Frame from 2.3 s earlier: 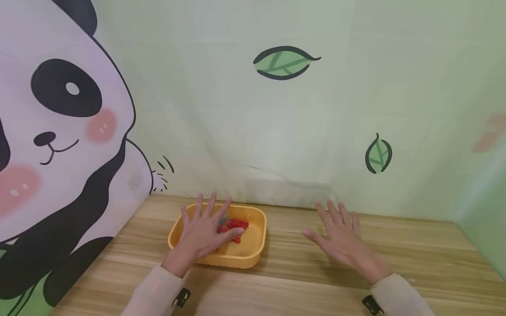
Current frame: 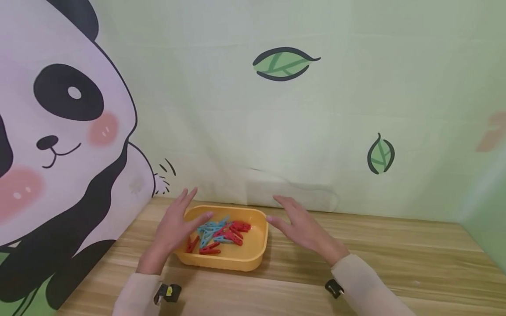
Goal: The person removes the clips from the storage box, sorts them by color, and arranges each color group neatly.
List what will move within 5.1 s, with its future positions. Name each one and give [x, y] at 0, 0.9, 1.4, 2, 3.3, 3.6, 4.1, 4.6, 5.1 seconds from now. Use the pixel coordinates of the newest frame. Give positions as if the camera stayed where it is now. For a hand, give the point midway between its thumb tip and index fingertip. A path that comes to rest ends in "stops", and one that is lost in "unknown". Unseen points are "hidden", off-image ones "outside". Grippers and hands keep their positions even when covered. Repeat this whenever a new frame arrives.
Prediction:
red clothespin: [241, 226] [241, 226] [241, 226] [241, 226] [239, 227] [239, 224] [246, 209] [260, 209] [283, 211]
left hand: [205, 196] [187, 207] [185, 213] stops
right hand: [267, 202] [252, 212] [244, 216] [239, 218] [238, 224] [235, 221] [241, 206] [254, 207] [275, 208]

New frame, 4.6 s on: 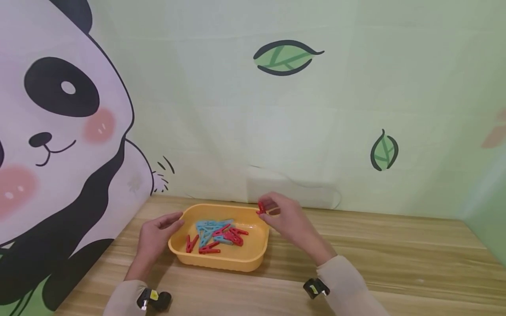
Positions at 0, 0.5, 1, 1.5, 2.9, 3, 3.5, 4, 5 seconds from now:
red clothespin: [262, 208] [284, 210] [291, 216] [296, 223] [303, 240] [303, 240] [301, 242] [301, 243] [303, 239]
right hand: [255, 205] [277, 206] [282, 211] [286, 216] [298, 228] stops

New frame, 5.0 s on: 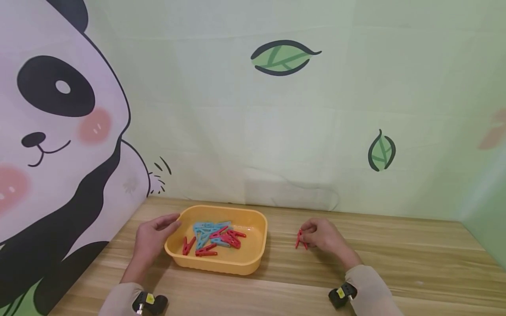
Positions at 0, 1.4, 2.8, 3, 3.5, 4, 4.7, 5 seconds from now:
red clothespin: [232, 240] [232, 240] [230, 232] [228, 227] [242, 218] [277, 214] [302, 215] [308, 218]
right hand: [294, 229] [236, 222] [227, 228] [228, 223] [243, 215] [273, 209] [297, 209] [303, 211]

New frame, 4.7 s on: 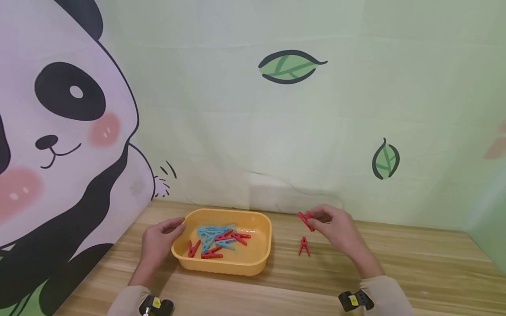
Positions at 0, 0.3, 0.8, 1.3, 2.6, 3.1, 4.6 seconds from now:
red clothespin: [306, 220] [312, 223] [317, 231] [322, 242] [324, 247] stops
right hand: [301, 215] [307, 217] [310, 223] [314, 233] [318, 238] [322, 239] [315, 234]

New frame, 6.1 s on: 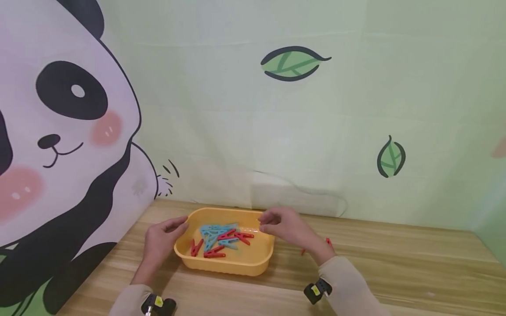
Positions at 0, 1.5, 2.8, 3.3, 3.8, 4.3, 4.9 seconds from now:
red clothespin: [244, 237] [240, 235] [261, 226] [294, 228] [314, 227] [335, 230] [348, 241]
right hand: [256, 220] [239, 231] [257, 223] [286, 225] [306, 222] [324, 224] [337, 233]

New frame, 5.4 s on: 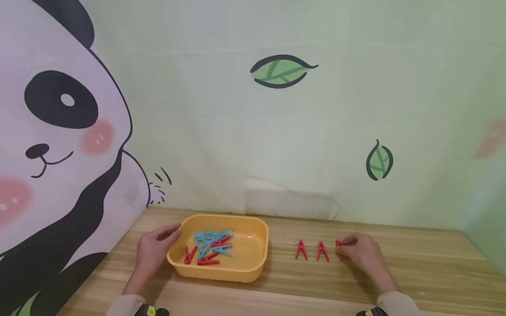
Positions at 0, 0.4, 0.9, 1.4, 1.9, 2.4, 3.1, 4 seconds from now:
right hand: [330, 240] [329, 240] [330, 241] [328, 233] [293, 223] [260, 219] [228, 230] [210, 244]

